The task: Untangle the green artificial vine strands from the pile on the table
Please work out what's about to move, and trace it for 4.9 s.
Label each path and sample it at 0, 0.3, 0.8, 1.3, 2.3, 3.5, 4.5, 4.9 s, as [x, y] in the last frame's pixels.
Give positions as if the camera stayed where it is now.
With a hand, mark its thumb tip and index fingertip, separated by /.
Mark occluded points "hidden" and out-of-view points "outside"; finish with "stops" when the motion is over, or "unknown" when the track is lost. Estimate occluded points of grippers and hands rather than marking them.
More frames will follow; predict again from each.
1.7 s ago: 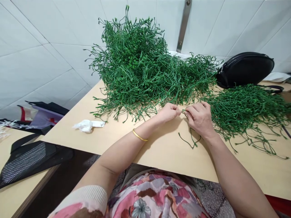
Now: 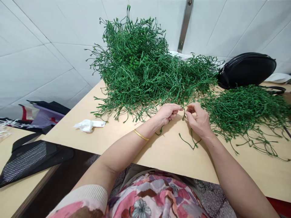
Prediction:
knotted green vine strand: [184, 111] [183, 110] [184, 109] [183, 110] [183, 111] [186, 116] [184, 111] [183, 118]
left hand: [182, 109]/[181, 110] [181, 108]/[179, 108] [183, 109]/[181, 109] [183, 110]/[180, 110] [184, 109]/[181, 110] [185, 112]/[188, 111] [183, 113]/[182, 118] [181, 115]/[181, 119]
right hand: [187, 112]/[186, 109] [187, 111]/[185, 107] [188, 111]/[183, 109] [186, 112]/[182, 110] [186, 111]/[182, 105] [184, 109]/[184, 114] [185, 111]/[181, 112] [185, 113]/[183, 117]

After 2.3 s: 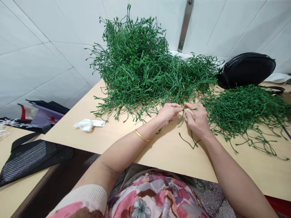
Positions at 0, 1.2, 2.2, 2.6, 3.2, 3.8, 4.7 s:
knotted green vine strand: [183, 111] [186, 116] [184, 111] [183, 118] [187, 105] [174, 123] [256, 134]
left hand: [184, 109]/[181, 110] [186, 112]/[188, 111] [183, 113]/[183, 118] [182, 115]/[181, 118] [187, 103]/[184, 107] [198, 107]/[197, 112] [149, 108]/[152, 103]
right hand: [187, 111]/[183, 105] [184, 108]/[184, 113] [185, 110]/[182, 112] [185, 113]/[183, 116] [218, 106]/[220, 102] [172, 121]/[173, 124] [262, 125]/[267, 130]

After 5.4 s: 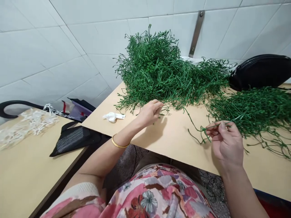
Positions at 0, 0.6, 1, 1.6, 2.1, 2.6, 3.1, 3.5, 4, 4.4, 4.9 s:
short green vine strand: [198, 138] [198, 138] [195, 129] hidden hidden hidden hidden hidden hidden hidden hidden
small tangle of green vine strands: [163, 111] [161, 113] [160, 112] [159, 113] [160, 113] [189, 114] [188, 116] [179, 115] [177, 115] [180, 115] [181, 117]
left hand: [160, 109]/[165, 109] [180, 121]/[178, 124] [179, 120]/[180, 119] unknown

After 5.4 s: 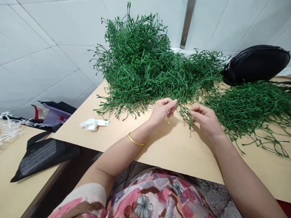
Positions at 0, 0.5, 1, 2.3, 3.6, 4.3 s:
small tangle of green vine strands: [186, 114] [181, 115] [180, 120] [180, 124] [178, 120] [180, 121]
left hand: [178, 100]/[173, 108] [181, 108]/[180, 113] [183, 112]/[181, 117] [183, 119]/[181, 117] [181, 114]/[178, 113] [182, 114]/[180, 113]
right hand: [189, 111]/[190, 112] [185, 116]/[180, 113] [195, 110]/[192, 114] [181, 117]/[180, 119] [186, 111]/[185, 114] [186, 112]/[184, 118]

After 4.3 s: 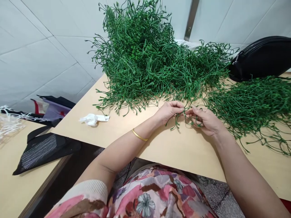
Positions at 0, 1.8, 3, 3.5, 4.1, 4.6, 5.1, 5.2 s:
small tangle of green vine strands: [183, 117] [185, 123] [185, 122] [186, 122] [188, 123] [189, 125] [184, 122] [184, 122]
left hand: [186, 110]/[183, 109] [183, 119]/[191, 111] [183, 118]/[183, 111] [185, 117]/[184, 113] [184, 117]/[184, 116] [184, 120]/[186, 119] [185, 117]/[184, 112] [185, 116]/[183, 112]
right hand: [190, 108]/[187, 114] [186, 116]/[188, 113] [191, 113]/[187, 110] [185, 117]/[185, 111] [184, 115]/[185, 113] [186, 121]/[185, 115] [188, 118]/[184, 111] [187, 117]/[184, 112]

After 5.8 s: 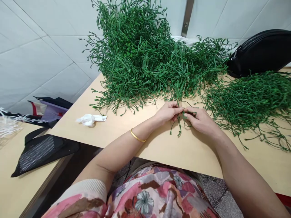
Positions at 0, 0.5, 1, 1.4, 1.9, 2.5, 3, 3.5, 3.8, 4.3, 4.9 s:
small tangle of green vine strands: [181, 121] [183, 119] [186, 121] [185, 122] [185, 117] [179, 120] [179, 114] [183, 115] [180, 108] [184, 107] [188, 109]
left hand: [185, 109]/[181, 111] [184, 111]/[178, 109] [185, 109]/[181, 110] [187, 111]/[183, 111] [186, 102]/[182, 104] [184, 107]/[179, 108] [181, 99]/[178, 102] [182, 99]/[182, 102] [181, 99]/[179, 101] [178, 94]/[177, 95] [183, 106]/[182, 109]

